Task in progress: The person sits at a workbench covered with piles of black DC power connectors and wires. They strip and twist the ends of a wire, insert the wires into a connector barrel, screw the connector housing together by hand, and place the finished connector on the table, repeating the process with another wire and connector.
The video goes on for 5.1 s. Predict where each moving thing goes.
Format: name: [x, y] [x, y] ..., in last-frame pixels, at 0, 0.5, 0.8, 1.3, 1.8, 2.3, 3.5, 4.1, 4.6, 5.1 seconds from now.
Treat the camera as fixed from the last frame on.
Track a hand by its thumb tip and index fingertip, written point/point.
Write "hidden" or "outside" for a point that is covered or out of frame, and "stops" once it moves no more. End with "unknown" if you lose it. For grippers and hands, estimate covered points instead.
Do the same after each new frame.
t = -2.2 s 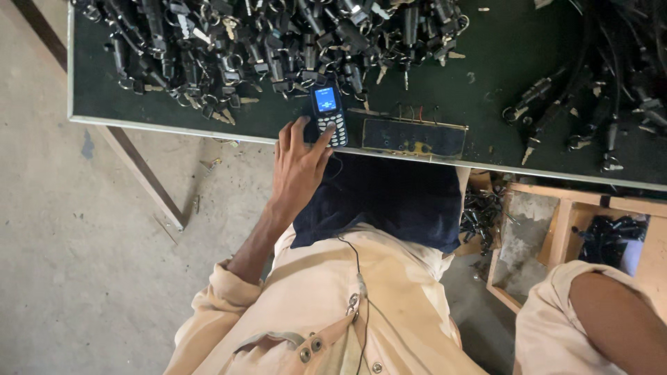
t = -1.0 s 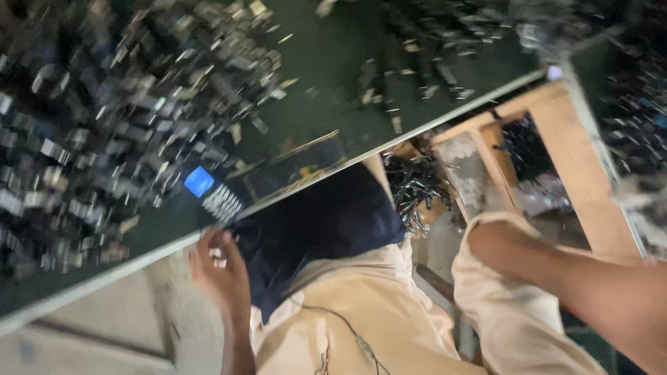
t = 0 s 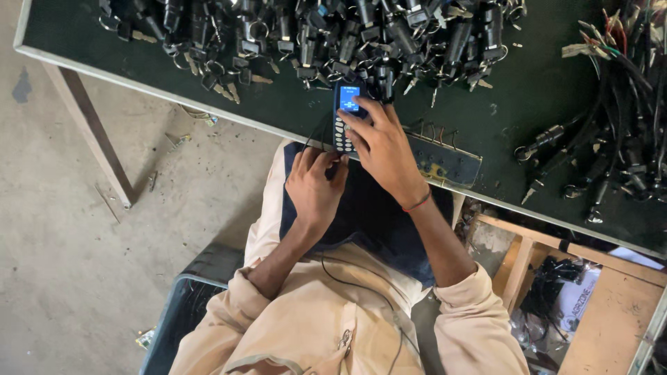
black wired ignition switch with keys: [552, 161] [552, 161] [552, 161] [552, 161] [552, 161] [552, 161] [552, 161] [552, 161] [552, 161] [617, 145]
left hand: [345, 157]/[337, 158] [348, 158]/[340, 161] [356, 168]/[349, 166] [332, 167]/[333, 163] [327, 154]/[339, 140] [336, 155]/[355, 135] [360, 149]/[354, 132] [397, 238]/[401, 233] [404, 242]/[406, 241] [388, 238]/[393, 238]
right hand: [349, 134]/[340, 114] [351, 136]/[341, 115] [352, 135]/[341, 115] [421, 181]/[415, 174] [407, 243]/[404, 237] [468, 212]/[465, 208] [473, 194]/[479, 189] [447, 216]/[452, 210] [617, 160]/[600, 162] [619, 130]/[630, 118]

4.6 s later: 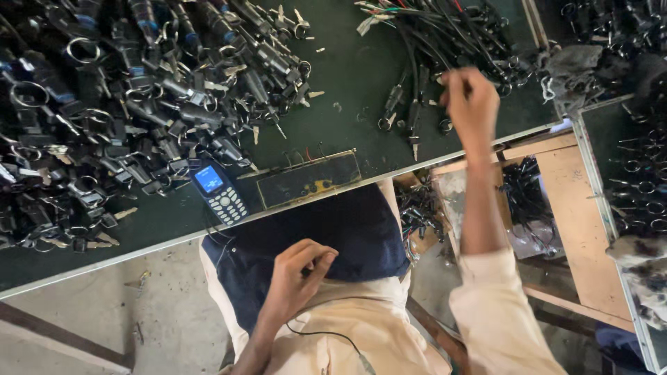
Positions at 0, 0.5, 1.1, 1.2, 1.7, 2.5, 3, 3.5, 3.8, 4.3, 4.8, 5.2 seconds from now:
black wired ignition switch with keys: [415, 112] [430, 74] [343, 216] [344, 225] [338, 242] [334, 238] [333, 242] [330, 240] [328, 241] [329, 241] [328, 242] [325, 244]
left hand: [331, 256]/[333, 254] [317, 263]/[321, 259] [334, 218]/[350, 208] [341, 229]/[353, 224] [338, 245]/[343, 239] [338, 237]/[339, 229] [331, 240]/[337, 233] [327, 236]/[339, 238] [327, 239]/[337, 237] [332, 241]/[341, 240] [331, 242]/[337, 242] [330, 242]/[334, 238]
right hand: [453, 78]/[445, 86] [423, 62]/[425, 48] [376, 245]/[360, 226] [392, 212]/[372, 198] [356, 228]/[352, 220] [365, 247]/[355, 221] [354, 227]/[348, 225] [350, 225]/[338, 225] [341, 230]/[335, 228] [346, 230]/[344, 233] stops

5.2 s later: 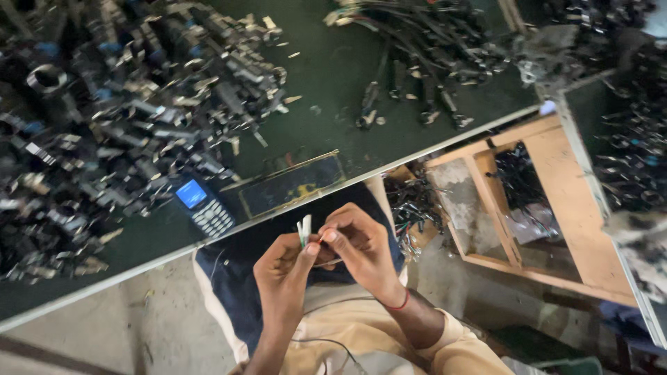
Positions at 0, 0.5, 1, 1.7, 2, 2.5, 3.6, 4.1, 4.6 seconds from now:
black wired ignition switch with keys: [310, 248] [307, 249] [301, 250] [311, 243] [313, 238] [281, 203] [329, 255] [326, 247] [312, 238]
left hand: [313, 245]/[318, 241] [314, 246]/[314, 243] [308, 247]/[308, 242] [317, 242]/[320, 237] [314, 235]/[319, 228] [241, 199]/[262, 188] [324, 247]/[331, 244] [319, 237]/[322, 235] [308, 235]/[311, 231]
right hand: [330, 233]/[329, 233] [327, 233]/[328, 232] [322, 241]/[321, 238] [329, 235]/[327, 232] [344, 227]/[325, 229] [308, 239]/[304, 231] [341, 215]/[336, 224] [334, 212]/[330, 214] [328, 217]/[325, 217]

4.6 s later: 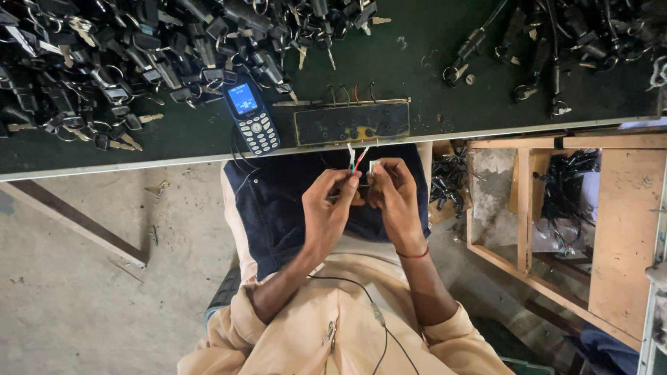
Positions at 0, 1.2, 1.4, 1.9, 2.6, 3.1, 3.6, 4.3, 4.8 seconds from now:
black wired ignition switch with keys: [356, 185] [360, 178] [359, 176] [358, 175] [353, 184] [359, 194] [360, 194] [354, 194] [348, 201]
left hand: [354, 181]/[357, 178] [362, 172]/[363, 169] [361, 168]/[360, 165] [360, 168]/[357, 161] [351, 161]/[349, 159] [348, 167]/[345, 165] [349, 167]/[348, 166] [346, 158]/[348, 162] [341, 156]/[343, 164]
right hand: [379, 169]/[375, 169] [386, 156]/[383, 159] [381, 158]/[377, 160] [380, 155]/[376, 155] [366, 153]/[361, 158] [366, 152]/[361, 155] [367, 151]/[361, 151] [367, 152]/[361, 155] [370, 154]/[362, 157]

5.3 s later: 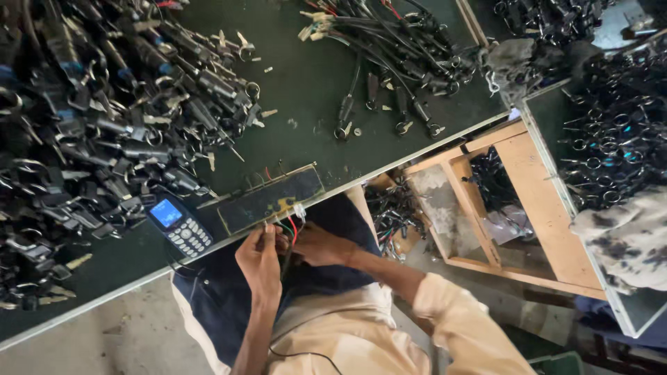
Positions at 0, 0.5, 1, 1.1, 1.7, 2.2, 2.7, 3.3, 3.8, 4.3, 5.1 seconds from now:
black wired ignition switch with keys: [287, 258] [320, 270] [336, 265] [337, 263] [338, 252] [335, 251] [334, 252] [324, 257] [335, 282] [133, 105] hidden
black wired ignition switch with keys: [420, 108] [420, 108] [420, 108] [420, 108] [420, 108] [420, 108] [420, 108] [420, 108] [420, 108] [420, 108] [407, 77]
left hand: [270, 226]/[280, 231] [303, 252]/[298, 247] [364, 272]/[350, 265] [368, 270]/[355, 256] [362, 257]/[358, 236] [356, 258]/[352, 237] [355, 259]/[351, 241] [347, 257]/[348, 239] [370, 286]/[377, 265] [147, 116]/[111, 88] [320, 275]/[332, 262]
right hand: [298, 260]/[282, 248] [361, 267]/[364, 273] [378, 263]/[379, 256] [384, 259]/[378, 251] [388, 221]/[394, 198] [379, 223]/[378, 208] [380, 222]/[383, 207] [352, 232]/[351, 206] [381, 250]/[362, 212] [442, 184]/[438, 172] [397, 74]/[401, 63]

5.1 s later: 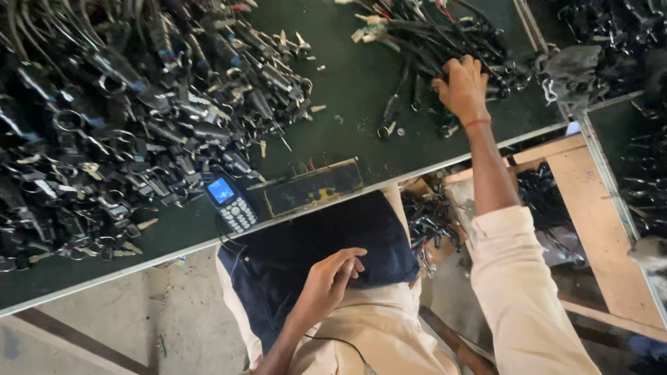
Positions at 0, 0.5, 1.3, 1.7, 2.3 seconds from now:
black wired ignition switch with keys: [454, 81] [421, 153] [342, 234] [346, 235] [335, 241]
left hand: [349, 265]/[361, 254] [341, 212]/[342, 185] [346, 236]/[354, 228] [349, 243]/[353, 235] [338, 237]/[337, 227]
right hand: [444, 78]/[449, 67] [405, 194]/[406, 175] [360, 203]/[354, 208] [347, 216]/[351, 213] [377, 220]/[366, 216]

